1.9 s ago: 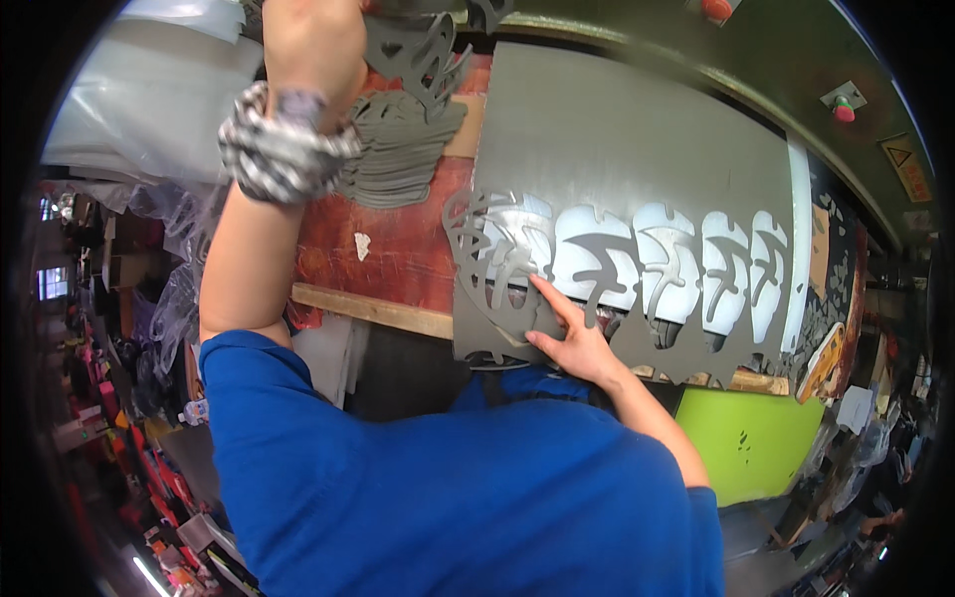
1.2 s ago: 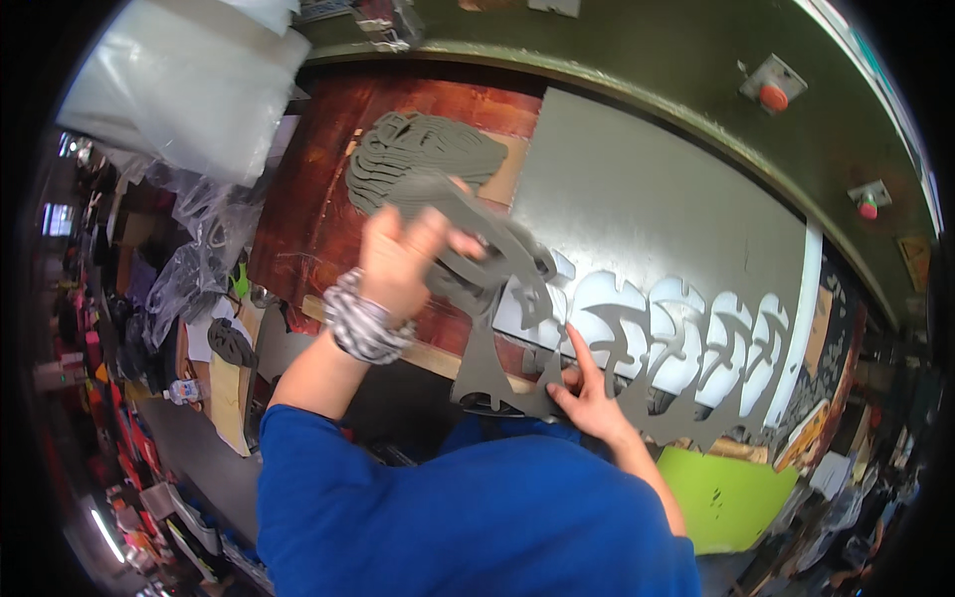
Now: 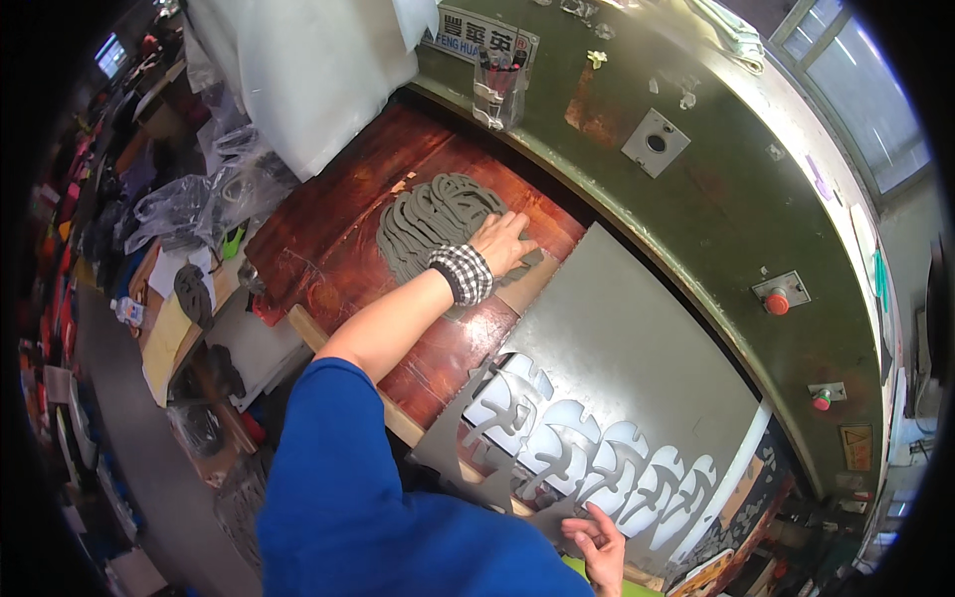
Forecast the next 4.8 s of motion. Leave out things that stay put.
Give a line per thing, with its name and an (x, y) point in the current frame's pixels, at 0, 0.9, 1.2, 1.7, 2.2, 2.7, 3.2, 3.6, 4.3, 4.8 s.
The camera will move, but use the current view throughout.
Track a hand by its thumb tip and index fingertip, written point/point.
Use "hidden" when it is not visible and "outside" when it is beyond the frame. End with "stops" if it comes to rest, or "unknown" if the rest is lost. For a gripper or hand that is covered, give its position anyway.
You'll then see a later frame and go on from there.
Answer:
yellow cutting die: (701, 576) (704, 565) (700, 546) (687, 498) (655, 407) (596, 336) (649, 290) (649, 290) (649, 290) (614, 324)
large gray material sheet: (619, 388) (635, 415) (624, 412) (635, 399) (628, 385) (630, 411) (636, 391) stops
bunch of gray cut-out pieces: (477, 231) (466, 203) stops
red wooden sliding press table: (537, 343) (537, 343) (537, 343) (537, 343) (537, 343) (537, 343) (575, 354) (581, 342) (586, 345) (590, 369)
left hand: (520, 264)/(532, 242) (519, 358)/(528, 321) (548, 342)/(544, 302) (542, 354)/(541, 319) (530, 359)/(534, 328) (532, 347)/(535, 310) (545, 289)/(546, 266) (550, 285)/(537, 295) (530, 325)/(518, 330) (486, 283)/(488, 264)
right hand: (575, 537)/(585, 509) (681, 568)/(708, 574) (669, 521)/(699, 519) (653, 482)/(657, 468) (620, 469)/(655, 433) (539, 376)/(585, 356) (711, 415)/(733, 401) (810, 390)/(826, 429) (728, 492)/(730, 493) (593, 374)/(631, 346)

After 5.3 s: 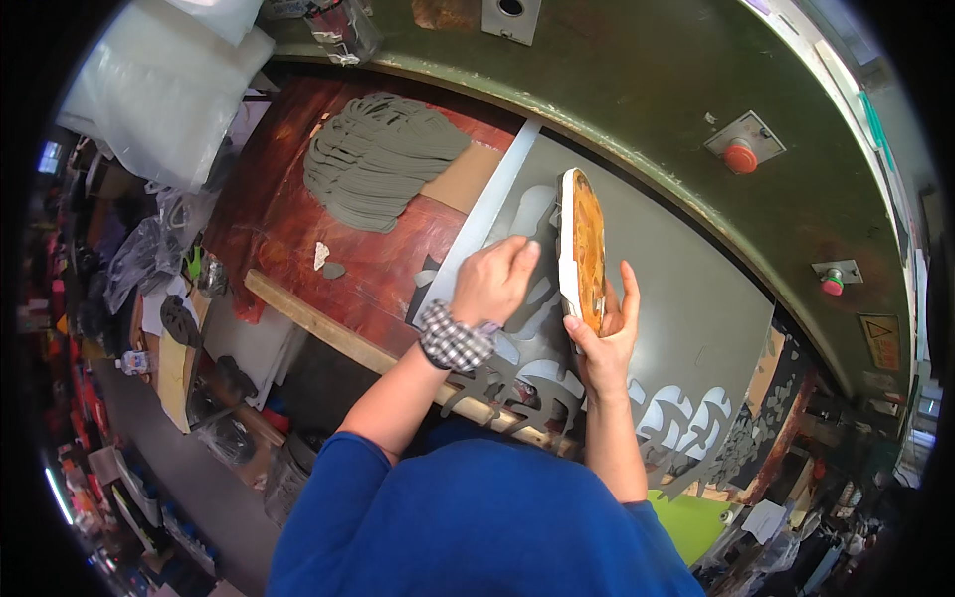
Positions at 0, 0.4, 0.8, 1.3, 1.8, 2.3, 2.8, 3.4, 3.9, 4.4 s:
yellow cutting die: (582, 251) (689, 292) (617, 277) (631, 211) (631, 211) (631, 211) (631, 211) (631, 211) (612, 309) (677, 331)
large gray material sheet: (627, 306) (627, 306) (627, 306) (627, 306) (627, 306) (627, 306) (602, 299) (592, 304) stops
red wooden sliding press table: (537, 269) (537, 269) (537, 269) (582, 249) (598, 232) (590, 251) (584, 280) (576, 305) stops
left hand: (531, 243)/(526, 247) (500, 239)/(486, 249) (480, 268)/(472, 225) (462, 234)/(455, 245) (491, 178)/(480, 196) (464, 212)/(462, 230) (418, 294)/(423, 288) (403, 276)/(412, 270) (552, 303)/(557, 301) (559, 300)/(542, 305)
right hand: (563, 321)/(617, 263) (675, 347)/(707, 308) (579, 341)/(639, 302) (792, 286)/(811, 306) (777, 302)/(818, 329) (738, 386)/(732, 387) (635, 289)/(644, 272) (630, 423)/(649, 407) (587, 370)/(647, 321) (675, 379)/(703, 338)

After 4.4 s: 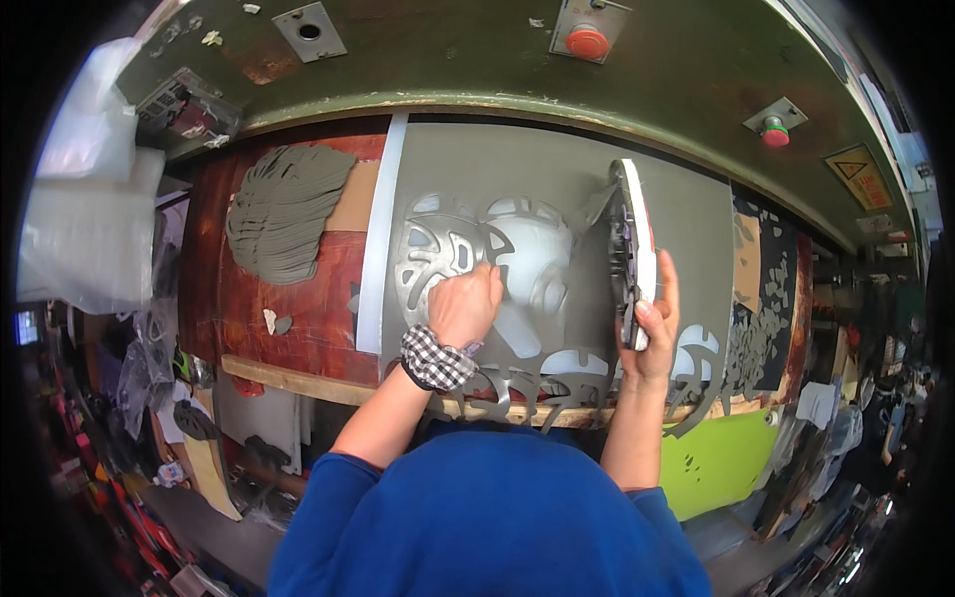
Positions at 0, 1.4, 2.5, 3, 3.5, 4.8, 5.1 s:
yellow cutting die: (631, 254) hidden (603, 155) (586, 211) (621, 283) (756, 364) (691, 290)
large gray material sheet: (564, 266) (564, 266) (563, 201) (563, 276) stops
gray cut-out piece: (485, 261) hidden hidden (492, 308) stops
gray cut-out piece: hidden hidden hidden hidden (585, 277) (413, 145) (419, 279)
red wooden sliding press table: (507, 266) (532, 206) (523, 207) (529, 271) stops
left hand: (497, 270)/(485, 281) (385, 180)/(386, 192) (391, 200)/(393, 214) (406, 248)/(400, 231) (602, 269)/(594, 287) (399, 126)/(416, 149) (398, 283)/(400, 309)
right hand: (639, 303)/(660, 250) (763, 129)/(807, 165) (619, 242)/(618, 250) (564, 277)/(604, 222) (619, 352)/(653, 287) (757, 386)/(753, 366) (666, 358)/(699, 320)

